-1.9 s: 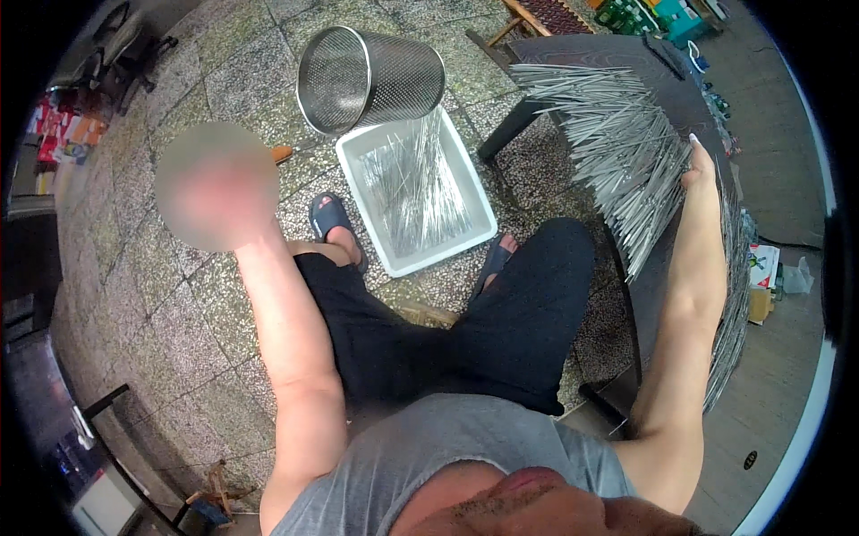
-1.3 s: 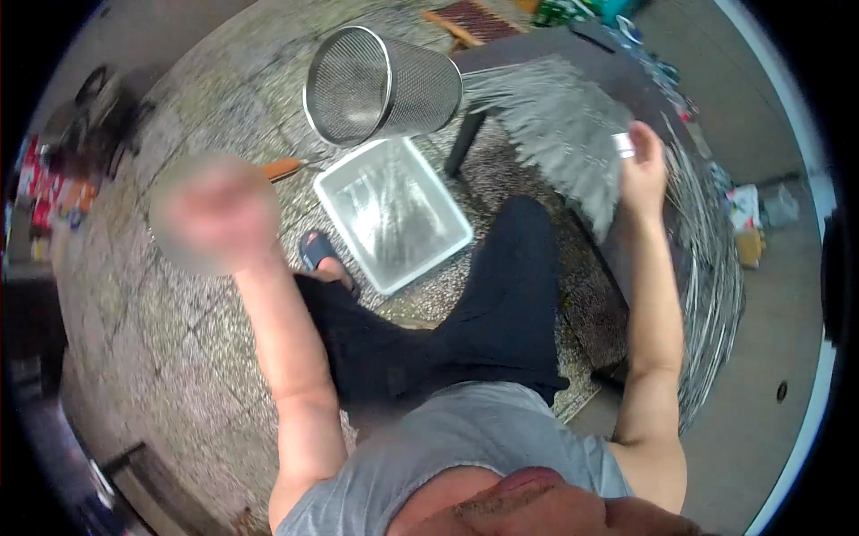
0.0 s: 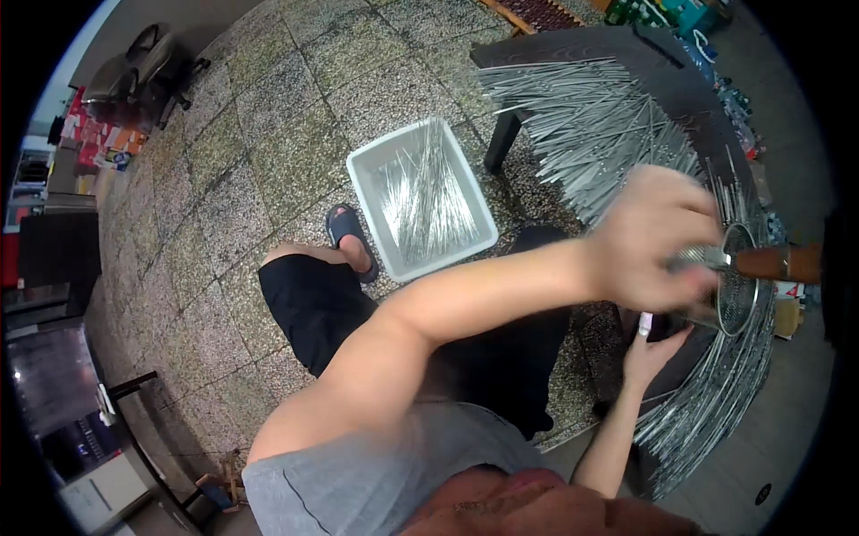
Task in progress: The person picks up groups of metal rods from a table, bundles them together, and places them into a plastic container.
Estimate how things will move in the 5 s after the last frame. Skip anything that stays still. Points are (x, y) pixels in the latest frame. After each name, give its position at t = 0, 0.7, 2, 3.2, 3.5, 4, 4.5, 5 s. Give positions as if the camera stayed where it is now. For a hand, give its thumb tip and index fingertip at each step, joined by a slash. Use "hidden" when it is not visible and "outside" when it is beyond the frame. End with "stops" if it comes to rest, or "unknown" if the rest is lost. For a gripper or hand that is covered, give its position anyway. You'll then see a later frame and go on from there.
mesh strainer basket with wooden handle: (722, 284) (702, 263) stops
small bundle of metal rods: hidden (426, 158) (418, 173) (432, 172) (417, 171) (397, 176) (404, 206) (406, 201)
left hand: (696, 273)/(704, 223) (418, 136)/(416, 143) (425, 173)/(415, 171) (442, 174)/(425, 174) (426, 174)/(418, 173) (410, 176)/(408, 182) (417, 208)/(413, 213) (417, 207)/(412, 212)
right hand: (650, 312)/(694, 317) (653, 328)/(691, 333) (666, 339)/(690, 341) (666, 341)/(690, 343) (665, 343)/(689, 347) (665, 332)/(692, 329) (664, 324)/(687, 316) (664, 323)/(686, 315)

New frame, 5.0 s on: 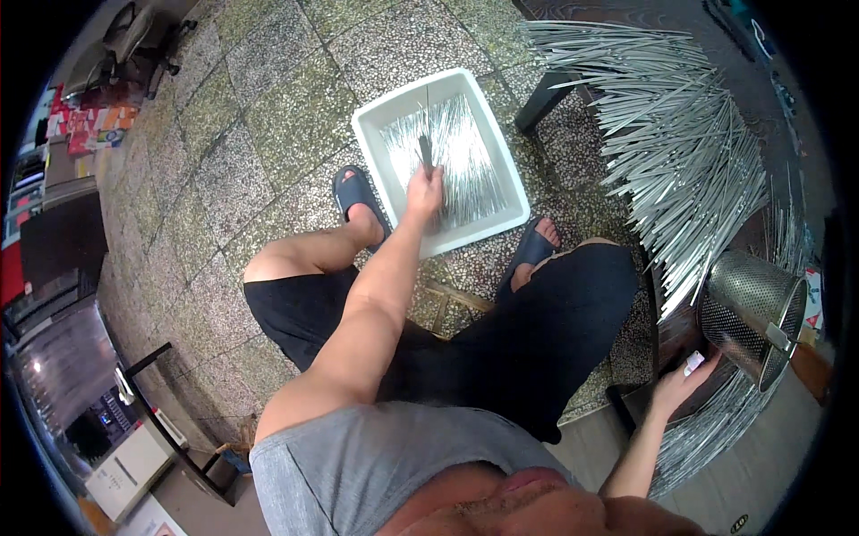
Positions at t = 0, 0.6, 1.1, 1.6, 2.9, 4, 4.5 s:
small bundle of metal rods: (428, 163) (428, 190) (436, 184) (433, 145) hidden hidden hidden
large loose pile of thin metal rods: (711, 422) (711, 422) (711, 422) (711, 422) (711, 422) (711, 422) (706, 405)
left hand: (441, 172)/(435, 176) (437, 178)/(423, 178) (443, 177)/(435, 180) (436, 140)/(430, 143) (690, 249)/(711, 226) (669, 381)/(680, 376) (673, 388)/(693, 374)
right hand: (698, 355)/(720, 347) (697, 360)/(719, 353) (693, 342)/(721, 346) (691, 344)/(719, 349) (690, 354)/(711, 353) (714, 426)/(724, 416) (706, 461)/(707, 461)

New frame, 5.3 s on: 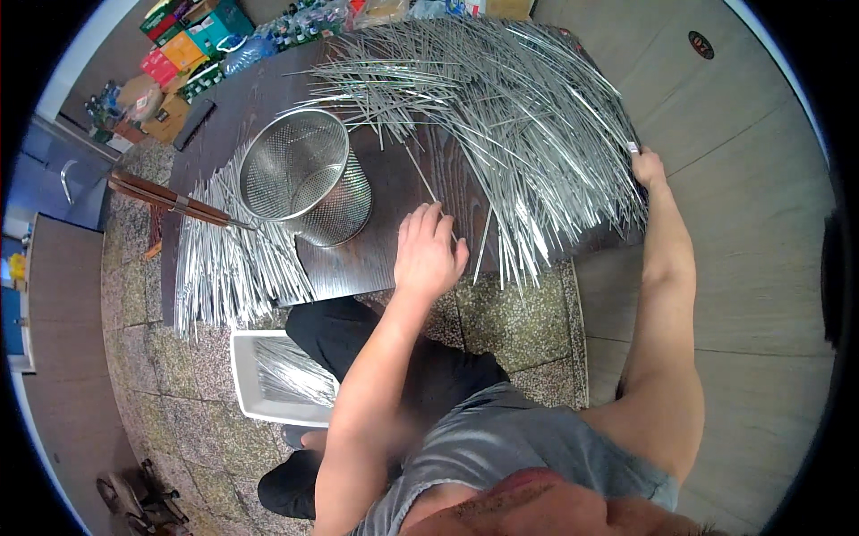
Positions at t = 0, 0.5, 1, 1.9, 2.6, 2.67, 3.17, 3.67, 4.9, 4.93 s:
large loose pile of thin metal rods: (548, 150) (547, 153) (545, 152) (534, 142) (528, 149) (526, 149) (524, 154) (531, 156) (520, 149) (519, 149)
left hand: (460, 242)/(448, 217) (458, 242)/(447, 218) (458, 242)/(446, 213) (495, 225)/(479, 195) (507, 221)/(487, 182) (507, 221)/(483, 180) (506, 226)/(488, 182) (501, 220)/(480, 184) (483, 209)/(471, 190) (482, 209)/(470, 189)
right hand: (633, 148)/(641, 147) (629, 146)/(639, 149) (611, 139)/(629, 146) (597, 134)/(617, 142) (588, 145)/(603, 147) (586, 147)/(600, 147) (576, 150)/(588, 151) (583, 138)/(592, 144) (478, 112)/(473, 89) (479, 112)/(473, 90)

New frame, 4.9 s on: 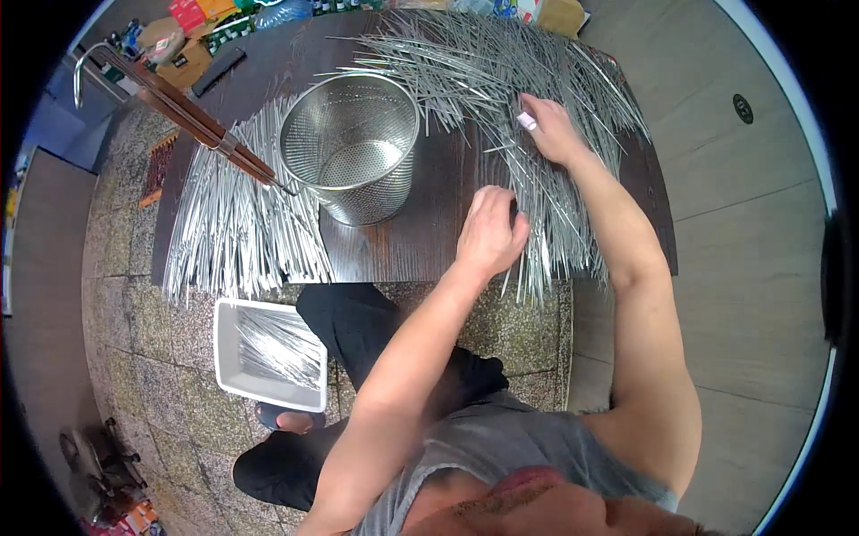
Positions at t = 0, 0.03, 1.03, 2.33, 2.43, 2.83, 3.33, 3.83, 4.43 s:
large loose pile of thin metal rods: (553, 163) (553, 164) (551, 176) (565, 173) (566, 173) (562, 166) (561, 178) (565, 193) (565, 193)
left hand: (519, 217)/(510, 195) (518, 216)/(509, 195) (519, 214)/(503, 183) (551, 201)/(524, 176) (554, 207)/(528, 181) (576, 222)/(551, 190) (541, 217)/(525, 180) (517, 203)/(503, 177) (480, 223)/(468, 203)
right hand: (524, 120)/(523, 97) (525, 120)/(523, 97) (549, 144)/(540, 124) (617, 177)/(616, 182) (615, 176)/(612, 183) (599, 175)/(596, 187) (619, 214)/(621, 200) (650, 299)/(634, 282) (623, 271)/(640, 255)

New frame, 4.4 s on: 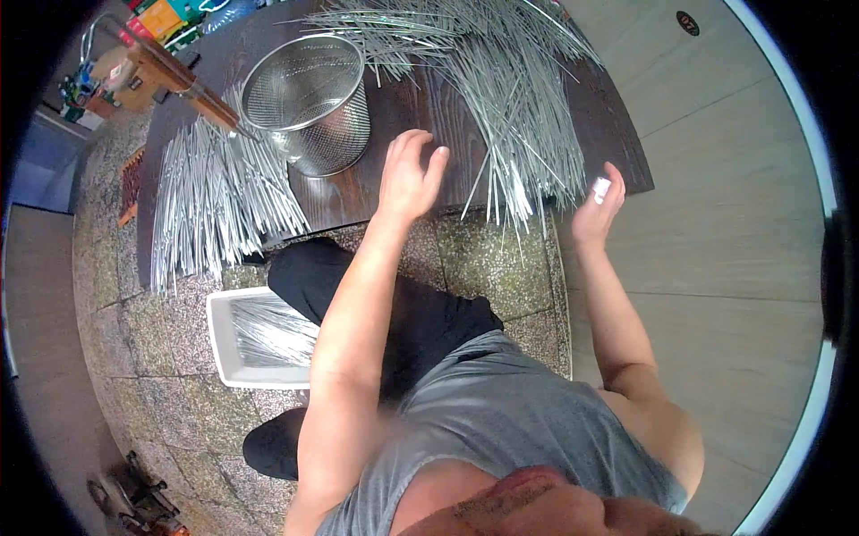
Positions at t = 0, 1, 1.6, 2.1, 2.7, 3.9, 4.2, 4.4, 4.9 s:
large loose pile of thin metal rods: (519, 114) (518, 118) (517, 114) (511, 115) (503, 113) (510, 104) (509, 102) (510, 103) (502, 106)
left hand: (442, 152)/(428, 139) (460, 178)/(459, 170) (456, 175)/(456, 167) (451, 169)/(451, 162) stops
right hand: (595, 183)/(609, 165) (506, 261)/(522, 215) (497, 228)/(504, 198) (471, 252)/(459, 238) (523, 121)/(538, 94) (539, 80)/(572, 94) (543, 80)/(568, 95) (540, 77)/(563, 91) (523, 76)/(566, 84)

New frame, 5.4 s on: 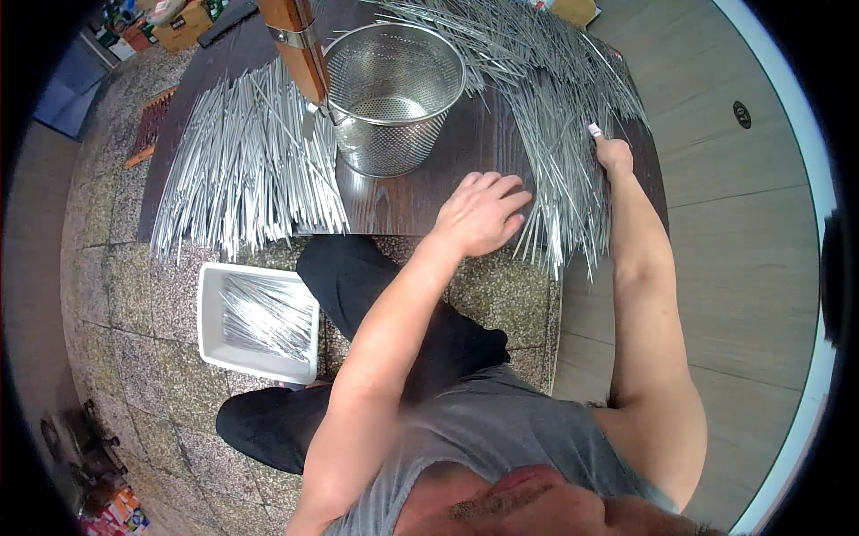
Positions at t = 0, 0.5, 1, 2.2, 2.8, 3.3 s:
large loose pile of thin metal rods: (564, 150) (561, 149) (562, 150) (565, 158) (572, 166) (572, 166)
left hand: (517, 215)/(518, 196) (518, 214)/(514, 197) (517, 212)/(511, 196) (512, 205)/(508, 194) (498, 197)/(494, 188) (492, 195)/(488, 185)
right hand: (594, 132)/(609, 149) (592, 128)/(619, 145) (595, 131)/(611, 147) (599, 126)/(621, 139) (620, 144)/(611, 144) (639, 182)/(640, 178)

